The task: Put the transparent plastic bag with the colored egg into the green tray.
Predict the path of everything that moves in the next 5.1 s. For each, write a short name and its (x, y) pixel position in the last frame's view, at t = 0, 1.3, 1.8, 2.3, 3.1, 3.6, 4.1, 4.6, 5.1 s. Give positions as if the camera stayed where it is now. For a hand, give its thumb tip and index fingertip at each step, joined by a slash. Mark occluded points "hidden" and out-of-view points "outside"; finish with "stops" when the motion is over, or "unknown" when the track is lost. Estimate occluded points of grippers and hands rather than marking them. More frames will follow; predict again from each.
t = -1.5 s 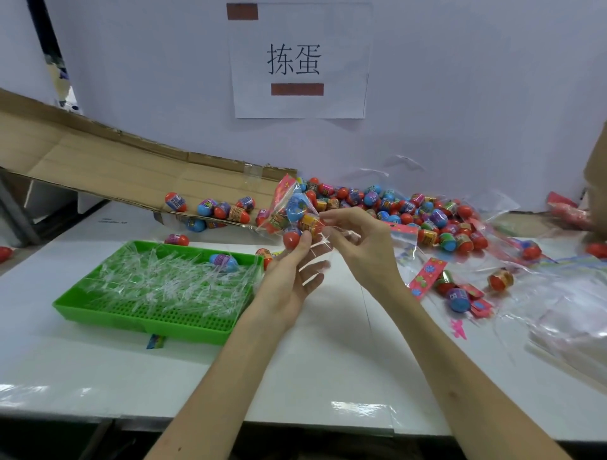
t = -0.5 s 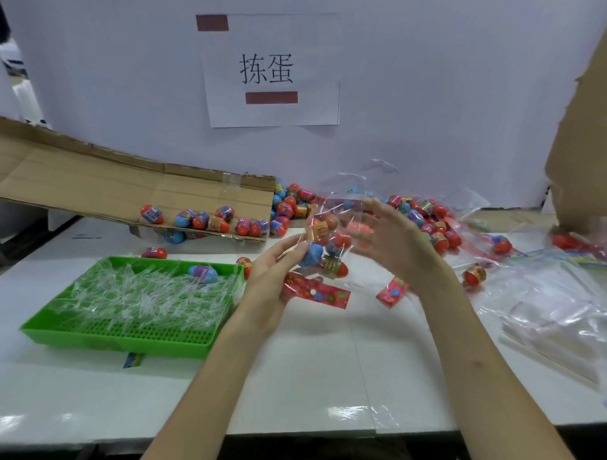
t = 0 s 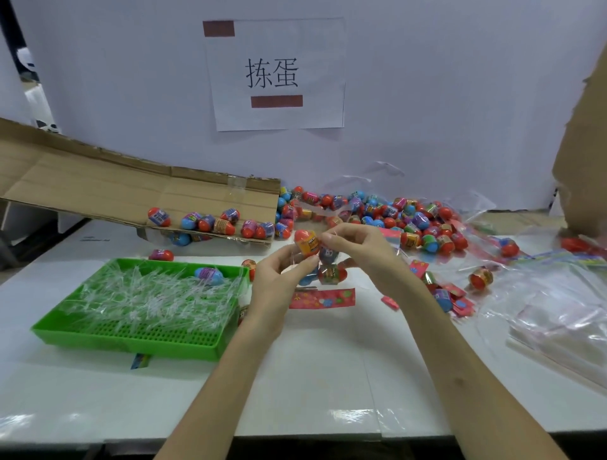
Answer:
clear bag of four colored eggs with red header: (321, 266) (304, 277) (303, 289) (315, 296) (309, 295) (310, 295) (310, 296) (312, 289) (321, 279)
left hand: (316, 256)/(314, 245) (282, 237)/(294, 240) (292, 240)/(301, 233) (310, 253)/(327, 249) (293, 246)/(302, 239) (295, 246)/(302, 242) (294, 246)/(300, 241) (289, 242)/(297, 235) (293, 237)/(299, 225)
right hand: (319, 234)/(319, 242) (309, 242)/(307, 240) (301, 236)/(302, 229) (318, 247)/(317, 244) (384, 223)/(374, 191) unknown

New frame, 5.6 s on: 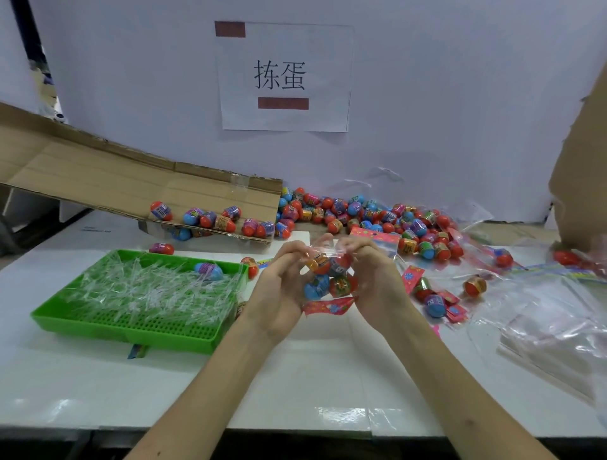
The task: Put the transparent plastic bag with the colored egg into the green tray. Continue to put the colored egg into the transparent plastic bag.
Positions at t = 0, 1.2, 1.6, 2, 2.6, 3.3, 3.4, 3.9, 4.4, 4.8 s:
clear bag of four colored eggs with red header: (328, 280) (330, 277) (329, 275) (344, 284) (433, 259) (529, 232) stops
clear plastic bag with red header: (377, 242) (377, 242) (377, 242) (377, 242) (377, 242) (371, 249) (368, 238) (324, 235) (323, 233) (323, 218)
left hand: (308, 247)/(314, 248) (322, 269)/(316, 250) (313, 261)/(324, 225) (297, 251)/(306, 236) (288, 255)/(299, 243) (306, 263)/(310, 256) (317, 264)/(315, 263) (313, 268)/(314, 272) (317, 246)/(327, 251) (311, 250)/(315, 242)
right hand: (345, 253)/(342, 251) (348, 250)/(327, 228) (353, 242)/(330, 231) (361, 261)/(349, 258) (400, 229)/(394, 224) (380, 258)/(375, 255) (377, 243)/(376, 237) (325, 267)/(322, 243) (330, 254)/(323, 244) (338, 253)/(335, 247)

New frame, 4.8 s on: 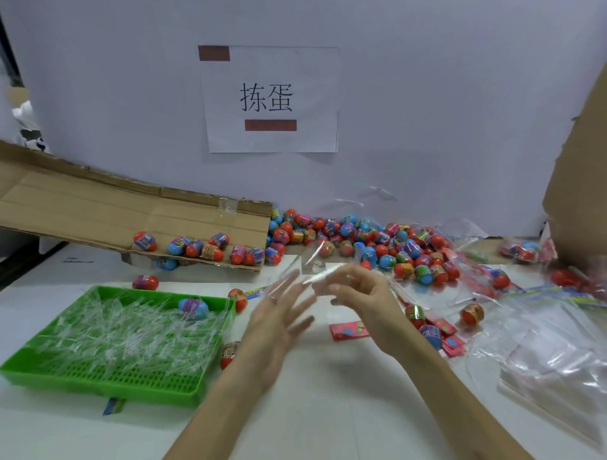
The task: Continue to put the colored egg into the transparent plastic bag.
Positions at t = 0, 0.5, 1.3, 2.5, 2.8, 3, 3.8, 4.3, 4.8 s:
clear plastic bag with red header: (305, 271) (291, 267) (282, 304) (237, 264) (234, 268) (237, 273) (243, 286) (226, 281) (230, 283)
handful of colored toy eggs: hidden hidden hidden (313, 249) (345, 253) (331, 262) (318, 275) (315, 274) (314, 277)
red toy egg with purple wrapper: hidden hidden hidden hidden hidden hidden (267, 283) (257, 285) (255, 288)
left hand: (299, 286)/(304, 274) (294, 286)/(297, 269) (282, 284)/(291, 281) (260, 250)/(272, 247) (256, 250)/(267, 250) (254, 252)/(269, 252) (300, 270)/(300, 259) (279, 266)/(275, 253) (280, 265)/(291, 255)
right hand: (329, 286)/(326, 279) (321, 296)/(320, 302) (302, 300)/(300, 310) (305, 254)/(302, 245) (337, 228)/(334, 223) (318, 242)/(325, 231) (296, 258)/(306, 249) (297, 254)/(301, 246) (297, 260)/(302, 255)

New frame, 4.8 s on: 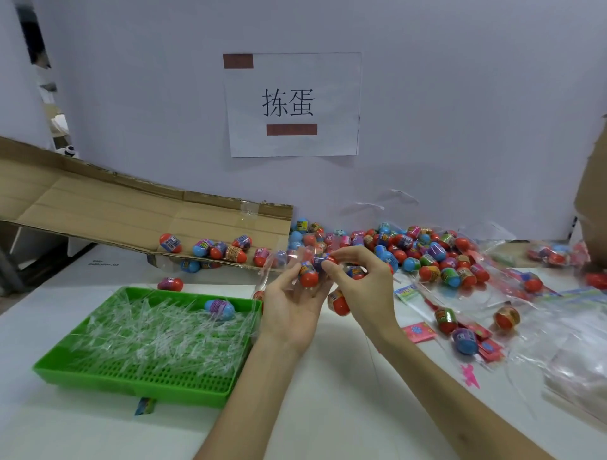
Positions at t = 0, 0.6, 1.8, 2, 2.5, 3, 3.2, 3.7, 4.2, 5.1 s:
clear plastic bag with red header: (289, 267) (298, 264) (287, 268) (297, 266) (300, 263) (330, 269) (324, 269) (330, 272) (316, 273) (275, 264)
handful of colored toy eggs: (342, 277) (352, 271) (342, 280) (341, 283) (353, 279) (362, 287) (358, 284) (359, 279) (334, 274) (282, 262)
red toy egg with purple wrapper: (308, 275) (311, 281) (349, 331) stops
left hand: (307, 265)/(317, 255) (307, 269)/(309, 246) (291, 261)/(304, 252) (301, 261)/(315, 253) (303, 260)/(316, 256) (350, 273)/(361, 282) (339, 270)/(349, 275) (330, 263)/(346, 268) (337, 275)/(343, 271) (297, 258)/(314, 254)
right hand: (324, 260)/(330, 254) (339, 250)/(350, 248) (327, 260)/(333, 257) (321, 263)/(327, 259) (356, 240)/(347, 258) (379, 235)/(372, 253) (378, 235)/(371, 254) (381, 235)/(375, 250) (373, 248)/(373, 242) (327, 271)/(313, 249)

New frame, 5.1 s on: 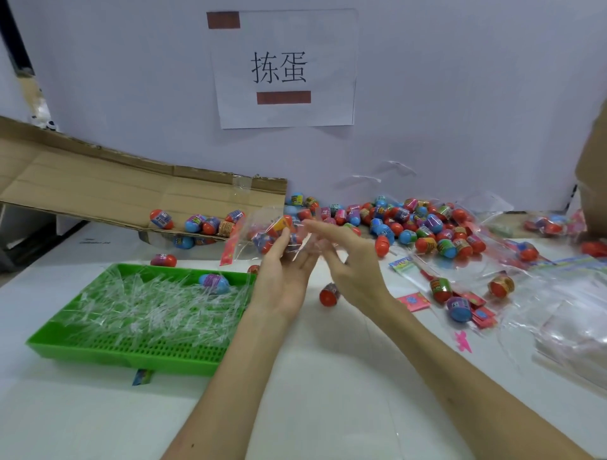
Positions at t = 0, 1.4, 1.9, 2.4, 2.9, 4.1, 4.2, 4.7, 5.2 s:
clear plastic bag with red header: (268, 237) (317, 230) (324, 239) (313, 238) (311, 235) (321, 228) (325, 238) (318, 224) (344, 296)
handful of colored toy eggs: (276, 235) (322, 236) (326, 245) (317, 247) (315, 245) (323, 235) (325, 240) (320, 230) (345, 301)
red toy egg with purple wrapper: (330, 295) (338, 251) (342, 257) (333, 255) hidden hidden hidden hidden hidden
left hand: (291, 230)/(309, 227) (342, 262)/(341, 242) (346, 271)/(344, 256) (337, 272)/(336, 259) (340, 260)/(336, 249) (327, 249)/(332, 254) (326, 249)/(333, 257) (333, 253)/(339, 247) (346, 249)/(333, 229)
right hand: (322, 243)/(307, 221) (333, 225)/(341, 205) (357, 207)/(353, 219) (382, 145)/(376, 156) (410, 150)/(391, 167) (334, 236)/(339, 261) (337, 235)/(339, 258) (338, 240)/(342, 242) (360, 224)/(359, 220)

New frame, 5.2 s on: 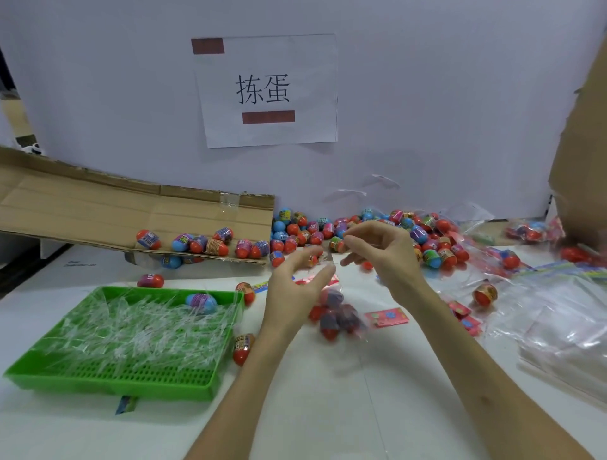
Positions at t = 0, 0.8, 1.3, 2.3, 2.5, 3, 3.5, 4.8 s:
clear plastic bag with red header: (332, 311) (329, 290) (338, 267) (321, 281) (323, 280) (302, 273) (314, 283) (330, 306)
handful of colored toy eggs: (333, 316) (330, 291) (338, 269) (321, 278) (323, 277) (299, 269) (315, 282) (332, 302)
left hand: (332, 264)/(319, 244) (308, 297)/(315, 274) (333, 271)/(330, 267) (297, 252)/(300, 238) (293, 256)/(304, 244) (269, 255)/(277, 242) (287, 256)/(298, 244) (315, 264)/(332, 250)
right hand: (345, 239)/(343, 235) (348, 286)/(339, 271) (351, 241)/(347, 242) (333, 244)/(327, 246) (337, 245)/(335, 247) (321, 263)/(325, 273) (338, 260)/(339, 253) (317, 262)/(321, 245)

